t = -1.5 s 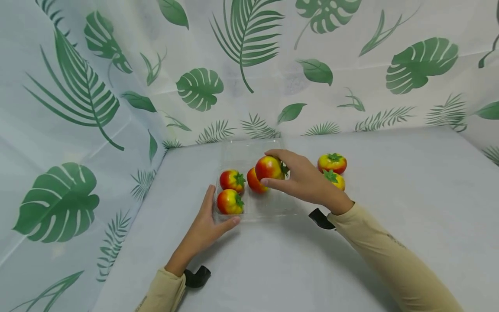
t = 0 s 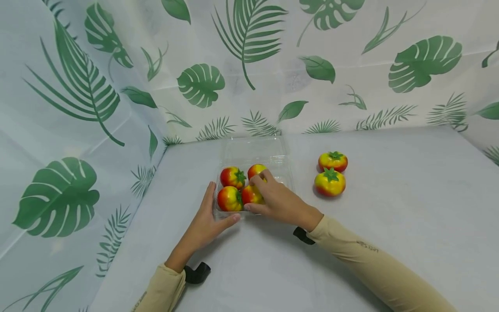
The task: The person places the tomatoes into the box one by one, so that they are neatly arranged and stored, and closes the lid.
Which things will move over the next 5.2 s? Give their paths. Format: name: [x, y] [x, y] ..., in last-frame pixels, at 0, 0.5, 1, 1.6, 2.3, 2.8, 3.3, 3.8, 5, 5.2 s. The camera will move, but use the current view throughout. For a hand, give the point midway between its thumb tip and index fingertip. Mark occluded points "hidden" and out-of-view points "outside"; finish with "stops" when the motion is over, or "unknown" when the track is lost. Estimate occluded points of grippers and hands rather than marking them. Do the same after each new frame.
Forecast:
right hand: [256, 198] [257, 197] [259, 195] [264, 187] [292, 156] [322, 138] [336, 143] [335, 154] [341, 157] [343, 155]

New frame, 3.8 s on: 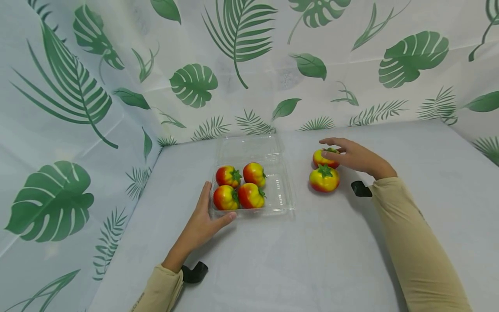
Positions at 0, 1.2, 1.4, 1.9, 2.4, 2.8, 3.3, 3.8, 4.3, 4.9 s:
red and yellow tomato: [327, 159] [331, 157] [333, 158] [336, 148] [332, 143] [320, 143] [301, 149] [291, 156] [280, 160] [274, 165]
right hand: [328, 150] [334, 154] [336, 152] [340, 141] [337, 136] [325, 137] [304, 144] [292, 151] [282, 157] [278, 164]

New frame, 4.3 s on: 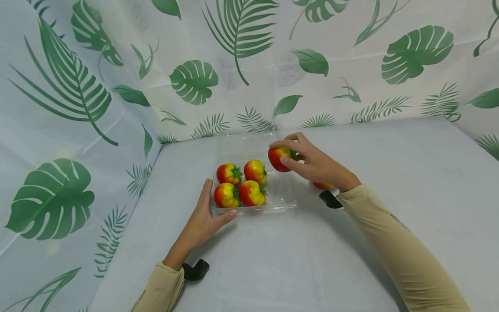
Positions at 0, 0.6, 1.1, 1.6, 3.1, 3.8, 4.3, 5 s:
red and yellow tomato: [281, 158] [276, 162] [274, 166] [271, 171] stops
right hand: [284, 155] [280, 161] [277, 165] [275, 169] [278, 167] [282, 158] [290, 157] [302, 159]

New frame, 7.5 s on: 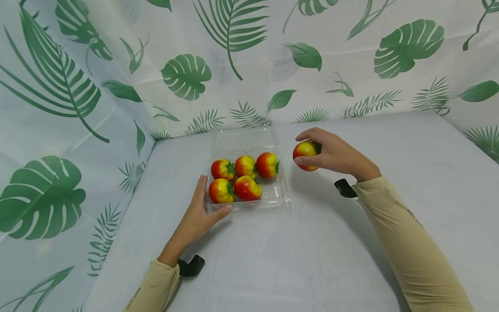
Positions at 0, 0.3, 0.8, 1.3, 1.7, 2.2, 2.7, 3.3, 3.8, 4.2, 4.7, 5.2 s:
red and yellow tomato: [306, 156] [299, 156] [285, 158] [270, 166] [267, 177] [271, 183] stops
right hand: [304, 152] [297, 152] [285, 147] [273, 158] [267, 174] [269, 181] [270, 183] [272, 181] [274, 181] [281, 159] [294, 143] [290, 148]

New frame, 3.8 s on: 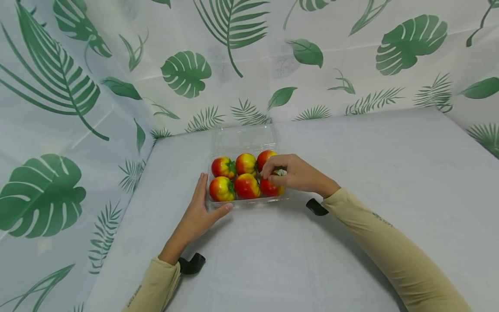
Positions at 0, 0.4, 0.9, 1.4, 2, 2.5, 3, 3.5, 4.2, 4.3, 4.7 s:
right hand: [274, 179] [281, 157] [295, 141] [290, 146] [287, 150] [289, 148] [291, 146] [290, 148] [289, 151] stops

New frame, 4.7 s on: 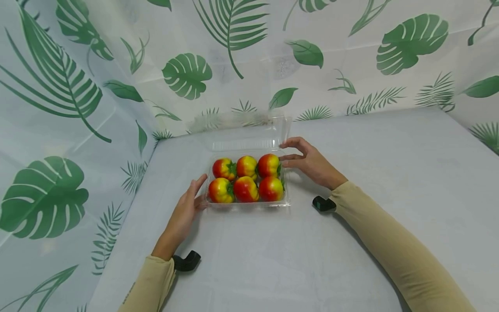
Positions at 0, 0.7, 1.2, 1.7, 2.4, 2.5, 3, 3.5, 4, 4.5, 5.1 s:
left hand: [211, 177] [208, 176] [206, 177] [211, 180] [209, 186] [209, 187] [210, 191] stops
right hand: [291, 153] [292, 157] [293, 160] [294, 161] [292, 160] [292, 160] [292, 159] [291, 160] [291, 160] [291, 160] [292, 165]

